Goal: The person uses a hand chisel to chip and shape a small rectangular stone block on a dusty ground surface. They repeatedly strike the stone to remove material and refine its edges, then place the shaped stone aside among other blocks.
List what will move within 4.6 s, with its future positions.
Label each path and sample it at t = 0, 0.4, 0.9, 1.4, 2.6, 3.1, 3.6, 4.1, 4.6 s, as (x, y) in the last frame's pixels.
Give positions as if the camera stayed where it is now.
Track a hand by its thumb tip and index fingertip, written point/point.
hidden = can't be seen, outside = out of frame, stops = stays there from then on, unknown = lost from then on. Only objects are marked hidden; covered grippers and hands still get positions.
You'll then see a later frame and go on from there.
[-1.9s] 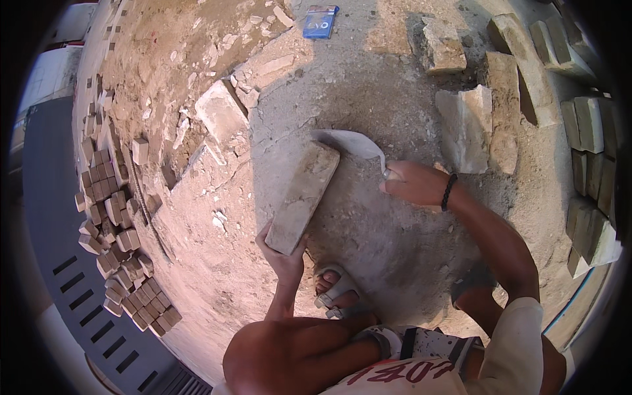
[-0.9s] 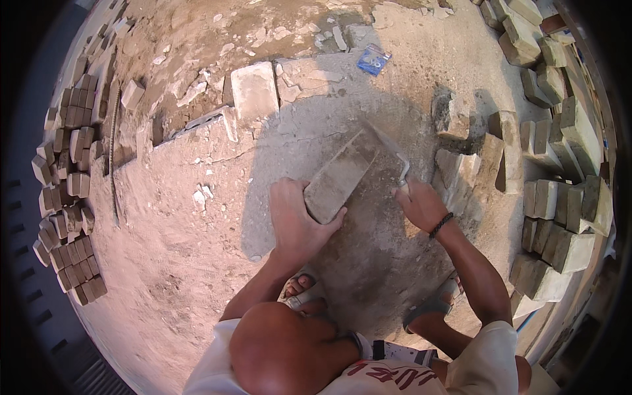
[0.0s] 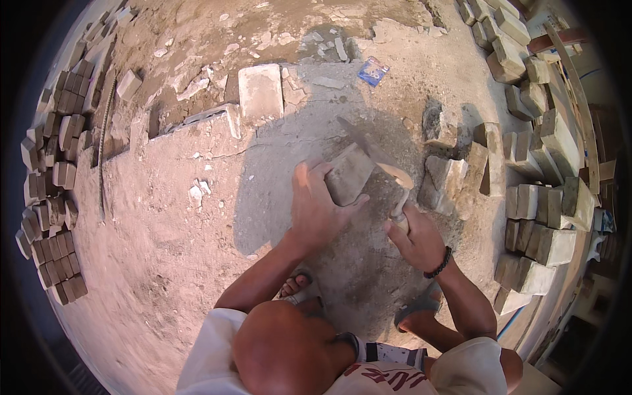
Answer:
metal trowel with wooden handle: (383, 161) (411, 137) (424, 144) (396, 164) (345, 206) (367, 182) (338, 204) (356, 187) (337, 203)
rectangular gray stone block: (349, 174) (362, 163) (366, 164) (355, 170) (299, 201) (278, 203) (287, 200) stops
left hand: (360, 196)/(329, 164) (366, 190)/(347, 164) (359, 190)/(359, 158) (356, 187)/(327, 144) (277, 222)/(276, 180) (254, 231)/(242, 190) (270, 203)/(253, 172) (289, 213)/(282, 183) (289, 214)/(278, 182)
right hand: (388, 217)/(397, 199) (406, 195)/(412, 180) (414, 200)/(421, 190) (387, 220)/(394, 207) (343, 246)/(348, 240) (349, 235)/(349, 232) (333, 241)/(333, 240) (344, 238)/(346, 230) (335, 246)/(340, 241)

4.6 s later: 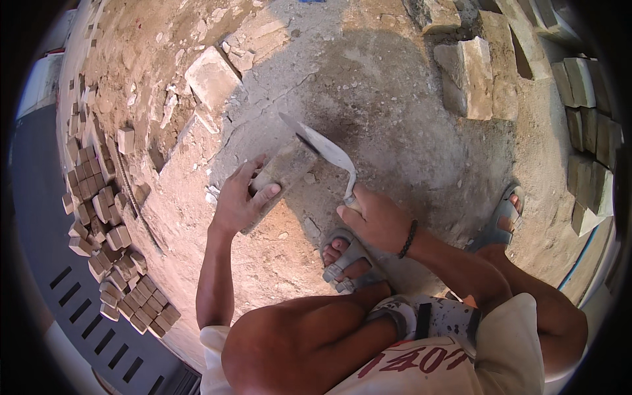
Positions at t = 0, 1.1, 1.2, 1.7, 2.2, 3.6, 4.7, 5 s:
metal trowel with wooden handle: (331, 153) (379, 67) (381, 62) (385, 62) (317, 122) (338, 74) outside (360, 33)
rectangular gray stone block: (280, 176) (284, 138) (280, 134) (283, 146) (256, 148) (281, 119) (304, 76) (296, 86)
left hand: (281, 190)/(264, 159) (310, 168)/(260, 135) (312, 166)/(257, 138) (303, 186)/(273, 126) (227, 142)/(230, 120) (291, 133)/(251, 87) (309, 123)/(279, 68) (297, 129)/(266, 73)
right hand: (345, 204)/(354, 193) (385, 177)/(394, 159) (385, 195)/(395, 168) (407, 141)/(413, 131) (340, 175)/(350, 155) (353, 165)/(360, 156) (420, 30)/(430, 13) (381, 127)/(390, 128)

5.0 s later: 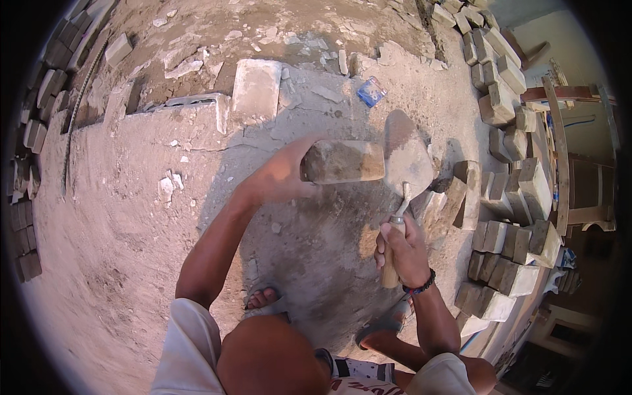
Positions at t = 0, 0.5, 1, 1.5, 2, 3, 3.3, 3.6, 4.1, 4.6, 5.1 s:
metal trowel with wooden handle: (408, 166) (397, 164) (402, 227) (352, 237) (362, 199) (395, 198) (355, 142) (376, 160) (285, 188) (352, 194) (328, 208)
rectangular gray stone block: (344, 162) (349, 163) (324, 213) (317, 209) (325, 207) (328, 141) (305, 143) (308, 148) (271, 160) (268, 160) (282, 208)
left hand: (322, 191)/(328, 134) (340, 163)/(320, 136) (290, 205)/(294, 188) (278, 206)/(278, 197) (288, 202)/(285, 193) (318, 159)/(310, 111) (295, 162)/(273, 115) (297, 166)/(278, 125) (231, 169)/(232, 161) (271, 145)/(257, 151) (246, 221)/(268, 213)
right hand: (383, 225)/(381, 227) (385, 223)/(389, 222) (385, 293)/(390, 287) (358, 273)/(368, 263) (360, 239)/(368, 233) (377, 243)/(380, 237) (351, 214)/(359, 196) (363, 204)/(371, 199) (308, 231)/(319, 220) (332, 241)/(336, 240) (332, 250)/(342, 241)

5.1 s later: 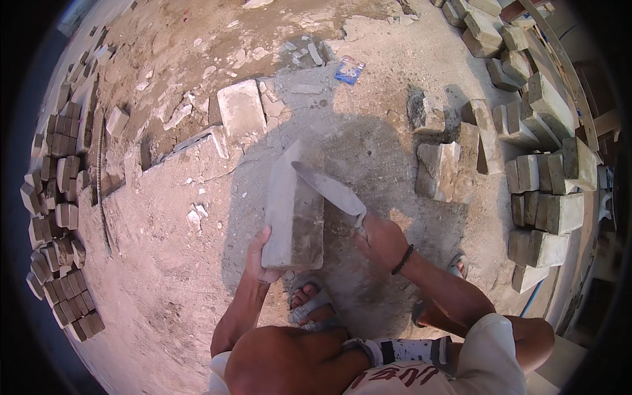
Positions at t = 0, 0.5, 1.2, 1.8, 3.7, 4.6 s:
metal trowel with wooden handle: (339, 194) (438, 172) (466, 266) (464, 251) (436, 208) (414, 193)
rectangular gray stone block: (294, 207) (340, 207) (419, 193) (596, 233) hidden hidden
stone block with rough mortar patches: (437, 171) (437, 171) (437, 171) (437, 171) (392, 213) (392, 216)
left hand: (262, 228)/(285, 216) (318, 259)/(289, 201) (421, 216)/(389, 159) (597, 241)/(597, 203) (379, 234)/(369, 198) (381, 241)/(363, 205)
right hand: (355, 232)/(362, 221) (452, 207)/(455, 194) (466, 303)/(470, 297) (462, 280)/(457, 273) (444, 250)/(442, 240) (426, 242)/(417, 233)

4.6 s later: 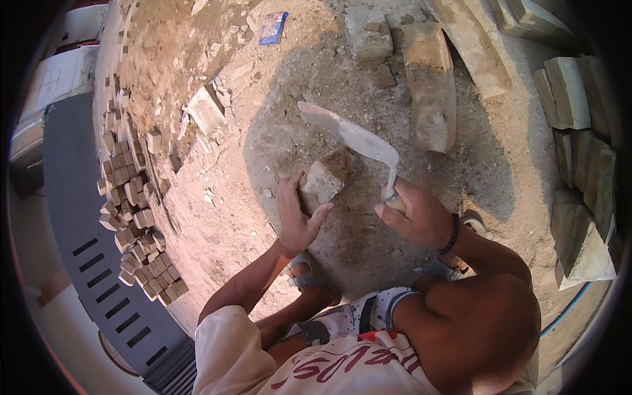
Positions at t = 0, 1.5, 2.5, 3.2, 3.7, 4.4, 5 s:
metal trowel with wooden handle: (367, 144) (357, 133) (367, 139) (372, 145) (394, 141) (350, 163) (374, 148)
stone block with rough mortar patches: (325, 181) (324, 179) (325, 181) (323, 182) (314, 170) (315, 183) (320, 180)
left hand: (332, 205)/(300, 171) (331, 205)/(298, 172) (332, 205)/(297, 174) (309, 215)/(285, 187) (317, 197)/(290, 172) (274, 188)/(279, 195) (288, 182)/(286, 168)
right hand: (382, 208)/(383, 193) (371, 178)/(381, 179) (384, 206)/(388, 194) (382, 208)/(387, 195) (398, 211)/(404, 197) (367, 210)/(379, 206) (385, 202)/(389, 193)

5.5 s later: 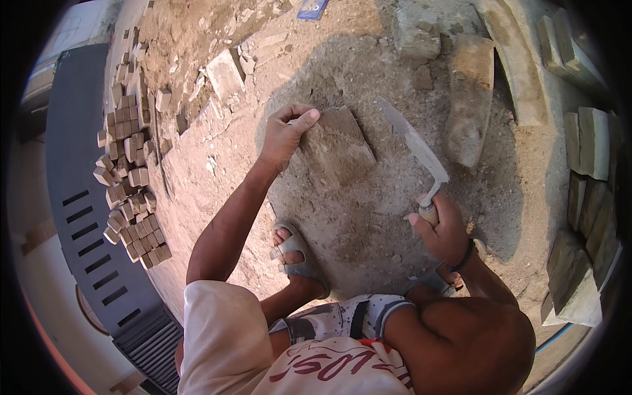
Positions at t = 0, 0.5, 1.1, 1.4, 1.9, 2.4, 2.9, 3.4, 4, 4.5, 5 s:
metal trowel with wooden handle: (421, 151) (415, 141) (410, 161) (415, 153) (417, 127) (393, 102) (433, 112) (385, 87) (378, 98) (410, 108) (385, 64)
stone block with rough mortar patches: (336, 144) (350, 139) (317, 105) (325, 67) (345, 121) (351, 125) (351, 125) (347, 125) (348, 126) (353, 127) (343, 131)
left hand: (315, 114)/(312, 111) (370, 177)/(326, 155) (311, 113)/(283, 99) (324, 38)/(295, 28) (325, 113)/(312, 99) (319, 111)/(314, 102) (320, 112)/(316, 103) (312, 117)/(308, 107) (314, 119)/(310, 109) (315, 118)/(312, 109) (306, 125)/(304, 116)
right hand: (413, 215)/(421, 201) (402, 203)/(409, 192) (408, 212)/(417, 193) (408, 212)/(415, 192) (410, 207)/(418, 180) (405, 183)/(415, 161) (395, 195)/(408, 173) (396, 171)/(411, 160) (395, 173)/(410, 161) (386, 182)/(400, 158) (388, 167)/(403, 148)

